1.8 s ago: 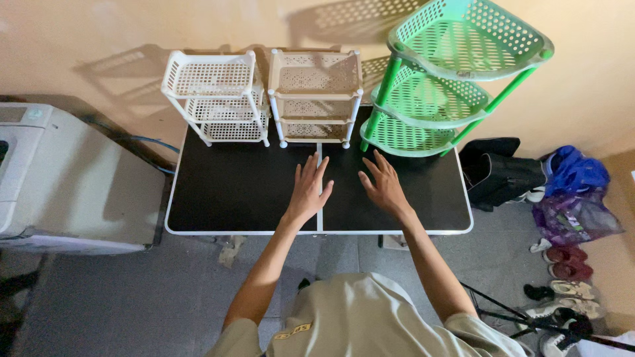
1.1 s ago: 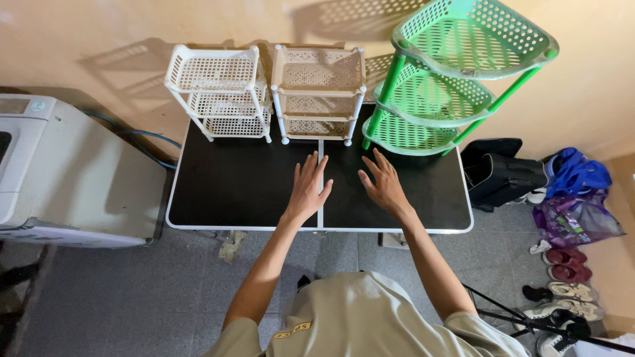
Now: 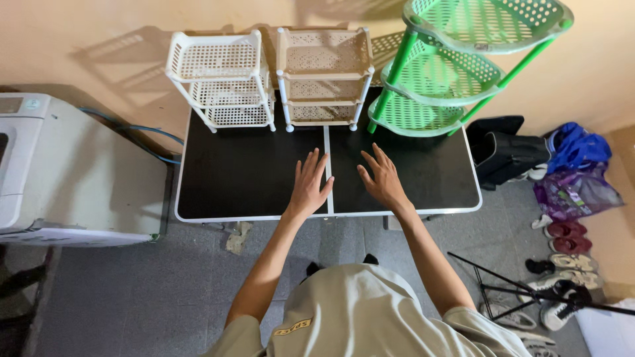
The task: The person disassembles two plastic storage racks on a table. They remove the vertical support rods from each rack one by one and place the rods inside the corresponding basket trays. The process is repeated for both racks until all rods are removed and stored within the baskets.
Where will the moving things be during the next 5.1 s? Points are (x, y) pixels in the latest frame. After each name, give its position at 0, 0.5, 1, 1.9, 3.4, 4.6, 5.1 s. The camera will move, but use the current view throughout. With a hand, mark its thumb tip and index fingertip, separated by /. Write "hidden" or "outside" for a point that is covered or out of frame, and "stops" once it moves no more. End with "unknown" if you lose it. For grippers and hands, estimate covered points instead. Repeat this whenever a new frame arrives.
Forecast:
beige tiered rack frame with lower trays: (323, 94) (323, 94) (323, 94) (323, 94) (319, 103) (331, 179) (351, 173)
beige perforated top tray: (324, 54) (324, 54) (324, 54) (324, 54) (321, 65) (320, 114) (318, 110)
white support rod: (283, 89) (283, 89) (283, 89) (283, 89) (274, 99) (267, 145) (276, 152)
white support rod: hidden hidden hidden hidden hidden (383, 105) (386, 91)
white support rod: (365, 87) (365, 87) (365, 87) (365, 87) (363, 103) (372, 135) (361, 139)
left hand: (332, 179)/(325, 153) (321, 219)/(313, 197) (308, 232)/(295, 215) (356, 159)/(352, 139) (284, 102)/(264, 84) (268, 138)/(271, 134) (346, 112)/(342, 106)
right hand: (360, 168)/(364, 150) (349, 211)/(351, 197) (339, 208)/(339, 189) (411, 137)/(425, 114) (354, 94)/(358, 94) (370, 123)/(369, 133) (356, 121)/(353, 134)

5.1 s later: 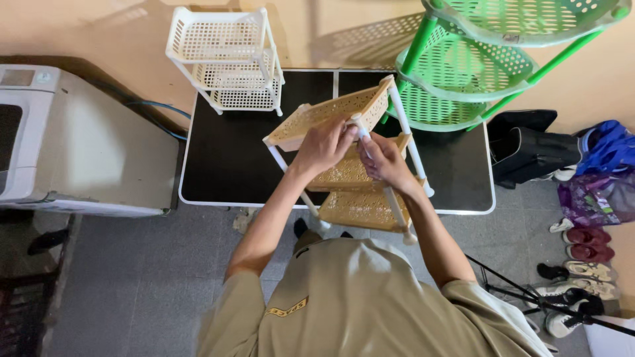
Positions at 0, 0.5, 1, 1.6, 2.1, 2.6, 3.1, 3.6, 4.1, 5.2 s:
beige tiered rack frame with lower trays: (357, 183) (346, 196) (353, 190) (358, 167) (358, 180) (355, 184) (358, 183) (352, 183) (334, 163) (348, 181)
beige perforated top tray: (327, 117) (308, 137) (312, 128) (319, 108) (315, 113) (314, 111) (319, 110) (320, 105) (299, 93) (309, 109)
white support rod: (280, 161) (268, 186) (270, 177) hidden hidden hidden hidden hidden hidden hidden
white support rod: hidden hidden hidden hidden hidden hidden hidden hidden (361, 79) (364, 122)
white support rod: (400, 109) (378, 121) (383, 110) (362, 106) (365, 123) (358, 113) (361, 125) (358, 132) (309, 153) (265, 156)
white support rod: (371, 151) (368, 157) (362, 156) (309, 160) (294, 157) (290, 154) (290, 155) (288, 155) hidden hidden
left hand: (355, 129)/(352, 120) (357, 121)/(349, 120) (343, 114)/(335, 124) (304, 114)/(301, 123) (356, 91)/(345, 92) (352, 84)/(336, 92) (350, 83)/(341, 89) (346, 83)/(334, 88) (290, 106)/(283, 118) (354, 73)/(346, 90)
right hand: (364, 139)/(361, 152) (360, 141)/(362, 162) (364, 141)/(359, 148) (363, 113)/(365, 122) (358, 116)/(361, 134) (348, 110)/(353, 123) (352, 105)/(356, 131) (362, 110)/(357, 130) (362, 92)/(366, 79) (357, 103)/(358, 124)

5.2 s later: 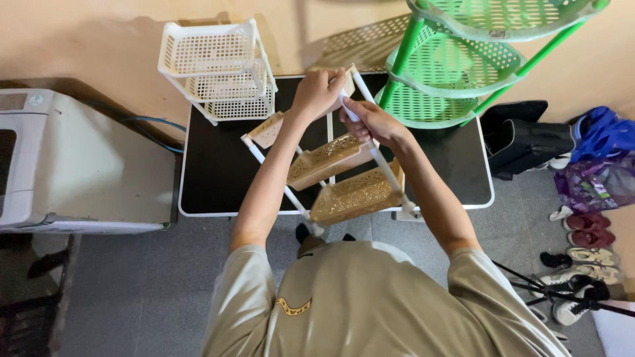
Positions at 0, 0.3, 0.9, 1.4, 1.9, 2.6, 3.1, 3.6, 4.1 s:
beige tiered rack frame with lower trays: (342, 178) (342, 177) (345, 160) (354, 155) (364, 167) (356, 176) (331, 163) (333, 168) (319, 159)
beige perforated top tray: (301, 107) (301, 106) (330, 85) (331, 75) (323, 89) (305, 101) (297, 89) (303, 100) (306, 104)
white support rod: hidden hidden hidden (355, 108) (356, 118) (344, 115) (327, 139) (298, 168) (262, 165)
white support rod: (355, 119) (353, 115) (312, 133) (293, 129) (293, 147) (287, 159) (261, 149) hidden hidden
white support rod: hidden hidden (381, 97) (381, 70) (376, 83) (357, 93) (350, 80) (364, 90) (370, 124)
left hand: (343, 72)/(337, 89) (334, 65)/(328, 83) (310, 86)/(307, 97) (356, 65)/(341, 81) (341, 71)/(336, 81) (325, 62)/(320, 77) (316, 92)/(308, 102) (283, 126)/(279, 132) (308, 140)/(298, 139)
right hand: (348, 100)/(349, 121) (340, 105)/(344, 124) (386, 69)/(372, 94) (353, 87)/(345, 104) (342, 95)/(343, 114) (334, 99)/(345, 118) (335, 127)/(325, 133) (358, 85)/(359, 92) (363, 124)/(365, 125)

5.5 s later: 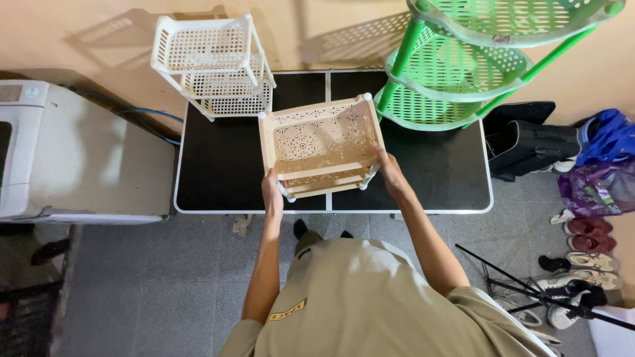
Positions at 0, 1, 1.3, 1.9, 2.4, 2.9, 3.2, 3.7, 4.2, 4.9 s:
beige tiered rack frame with lower trays: (324, 169) (330, 171) (332, 174) (335, 165) (326, 162) (332, 164) (326, 163) (321, 161) (322, 158) (317, 155)
beige perforated top tray: (320, 137) (329, 142) (332, 145) (345, 145) (334, 69) (326, 83) (318, 82) stops
white support rod: (277, 184) (285, 195) (290, 198) (289, 190) (288, 197) (297, 200) (299, 201) (296, 200) (290, 194) (271, 178)
white support rod: hidden hidden hidden hidden (278, 145) (286, 148) (286, 148) (285, 147) (282, 140) (273, 120)
white support rod: hidden hidden hidden hidden (363, 117) (368, 120) (377, 112) (371, 114) (371, 115) (367, 119)
white support rod: (378, 162) (388, 162) (392, 162) (399, 160) (384, 169) (386, 172) (389, 170) (395, 167) (391, 168) (370, 177)
left hand: (271, 170)/(284, 177) (251, 147)/(253, 143) (262, 124)/(277, 127) (270, 125)/(280, 132) (282, 149)/(276, 136) (295, 179)/(285, 169) (293, 179)/(284, 170) (290, 178)/(281, 172) (287, 171)/(279, 164) (278, 192)/(273, 170)
right hand: (375, 151)/(367, 156) (387, 152)/(380, 158) (389, 151)/(380, 154) (398, 146)/(391, 149) (367, 68)/(378, 66) (331, 63)/(334, 64) (325, 64)/(327, 68) (309, 60)/(303, 68) (300, 70)/(310, 96) (367, 144)/(364, 144)

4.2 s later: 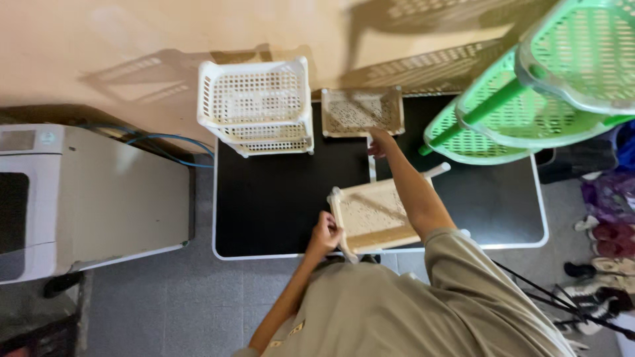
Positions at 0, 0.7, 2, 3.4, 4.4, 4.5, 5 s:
beige tiered rack frame with lower trays: (380, 215) (373, 210) (392, 252) (379, 240) (359, 249) (348, 248) (332, 240)
white support rod: (349, 255) (331, 242) (488, 310) (464, 272) (492, 235) (467, 208) (396, 151)
white support rod: (334, 193) (333, 182) (520, 263) (474, 300) (520, 268) (490, 229) (401, 160)
white support rod: (437, 172) (429, 173) hidden (469, 233) (431, 211) (420, 208) (383, 194)
white support rod: (462, 234) (432, 235) (434, 324) (441, 278) (434, 264) (427, 261) (411, 251)
left hand: (343, 229)/(333, 221) (333, 251)/(327, 228) (407, 265)/(396, 240) (394, 231)/(386, 199) (324, 261)/(320, 252) (314, 266)/(310, 255) (283, 252)/(280, 242)
right hand: (356, 120)/(363, 144) (452, 225)/(445, 219) (434, 273)/(448, 282) (419, 248)/(413, 255) (463, 221)/(452, 215) (449, 198)/(439, 194) (377, 139)/(374, 140)

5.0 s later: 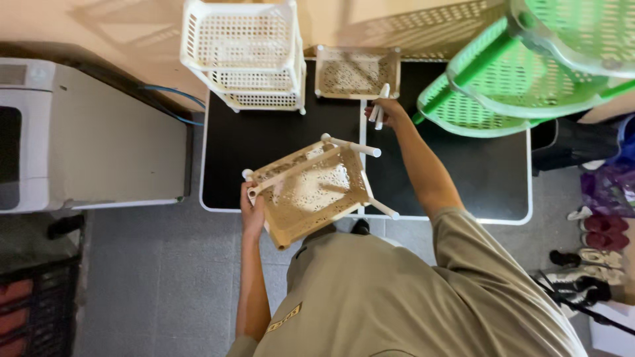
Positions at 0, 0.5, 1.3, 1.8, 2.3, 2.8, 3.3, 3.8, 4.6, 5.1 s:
beige tiered rack frame with lower trays: (310, 190) (300, 190) (332, 163) (335, 144) (344, 133) (353, 132) (352, 136) (365, 129) (354, 152) (317, 190)
white support rod: (379, 104) (356, 67) stops
white support rod: (381, 112) (355, 72) stops
white support rod: (364, 150) (353, 155) (389, 189) (369, 202) (373, 180) (469, 180) (426, 165) (395, 174) (403, 194) (409, 127)
white support rod: (385, 208) (369, 220) (392, 201) (412, 185) (423, 173) (425, 176) (403, 168) (377, 177) (389, 186) (404, 129)
left hand: (260, 196)/(258, 186) (255, 182)/(254, 177) (300, 206)/(298, 161) (355, 170)/(357, 153) (365, 152)/(363, 139) (341, 149)/(336, 142) (332, 167)/(326, 139) (365, 153)/(370, 117) (337, 157)/(346, 139) (268, 185)/(267, 168)
right hand: (365, 95)/(363, 98) (361, 77)/(351, 84) (386, 174)/(383, 187) (366, 182)/(364, 197) (370, 191)/(381, 193) (459, 167)/(441, 179) (409, 162)/(392, 167) (377, 172)/(367, 181) (387, 194)/(382, 199) (397, 131)/(394, 127)

